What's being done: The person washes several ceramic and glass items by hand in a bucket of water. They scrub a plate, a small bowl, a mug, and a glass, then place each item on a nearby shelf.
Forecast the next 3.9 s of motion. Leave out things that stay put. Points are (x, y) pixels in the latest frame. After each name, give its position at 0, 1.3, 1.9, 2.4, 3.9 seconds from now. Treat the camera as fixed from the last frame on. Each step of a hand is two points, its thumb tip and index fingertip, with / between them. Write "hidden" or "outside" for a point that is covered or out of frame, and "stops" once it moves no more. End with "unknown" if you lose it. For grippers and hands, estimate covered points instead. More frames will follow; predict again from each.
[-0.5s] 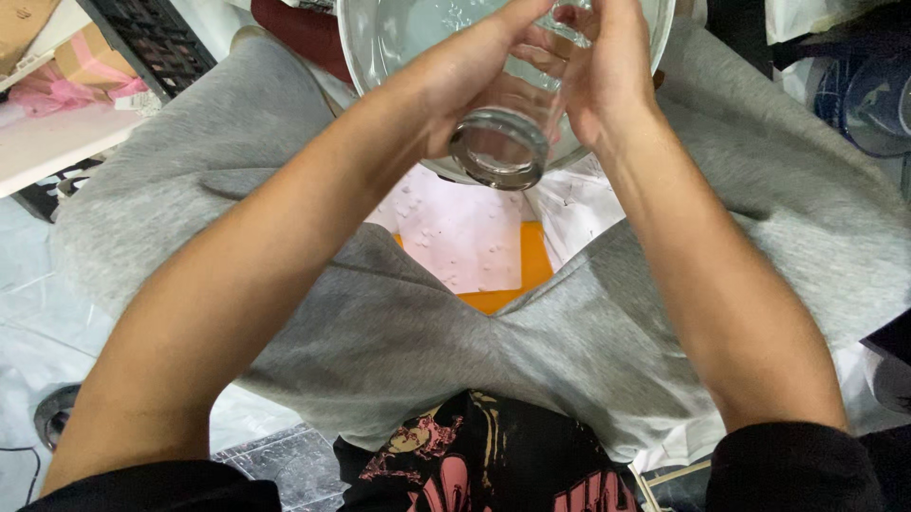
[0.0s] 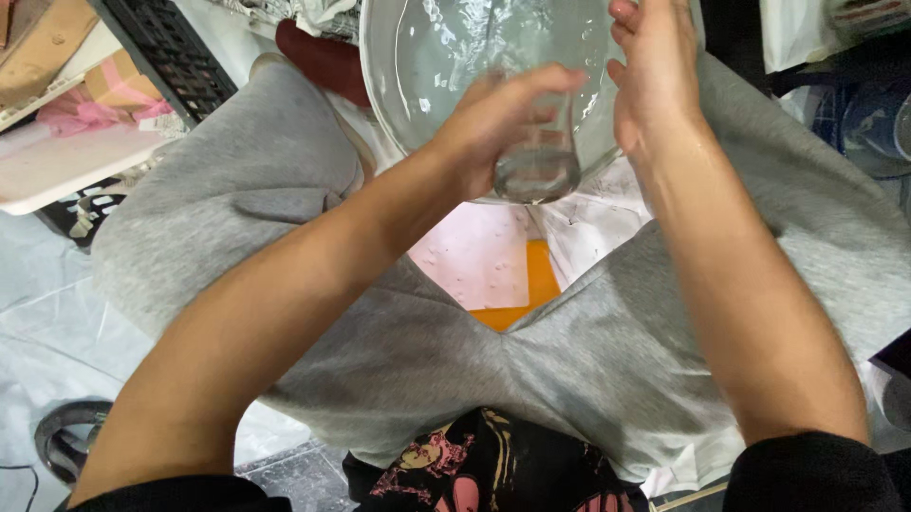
clear drinking glass: (537, 131) (531, 106) (525, 60) (632, 82) outside
left hand: (577, 74)/(543, 61) (546, 39)/(518, 59) outside outside outside
right hand: outside (527, 28)/(550, 2) (523, 124)/(541, 15) (587, 116)/(577, 69) outside

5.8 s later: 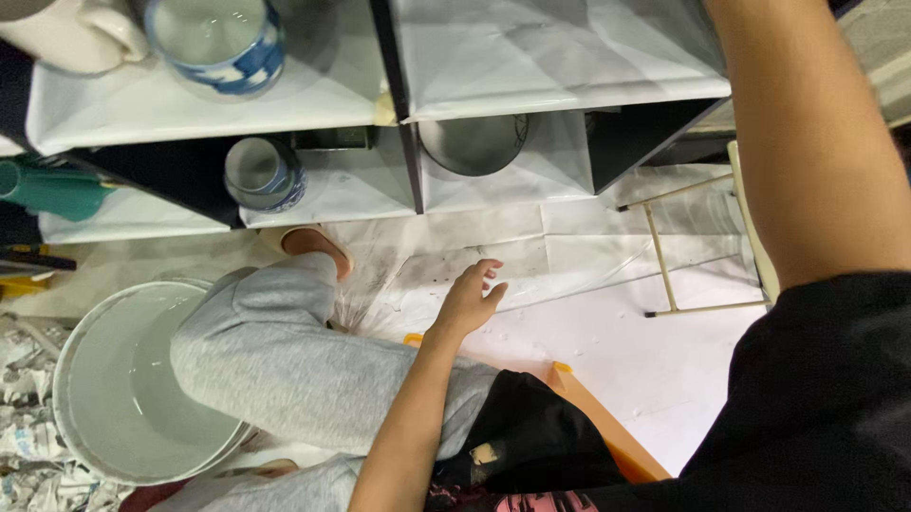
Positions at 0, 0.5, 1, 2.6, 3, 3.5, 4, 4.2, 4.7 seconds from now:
small blue-and-white floral bowl: hidden hidden hidden hidden hidden hidden (361, 344) (342, 350) (296, 358)
left hand: (507, 287)/(501, 266) (407, 273)/(386, 236) (233, 426)/(199, 416) (374, 334)/(377, 334) (370, 340)/(371, 340) (371, 344)/(371, 344) (352, 353)/(354, 352) (330, 358)/(333, 353) (268, 363)/(285, 360)

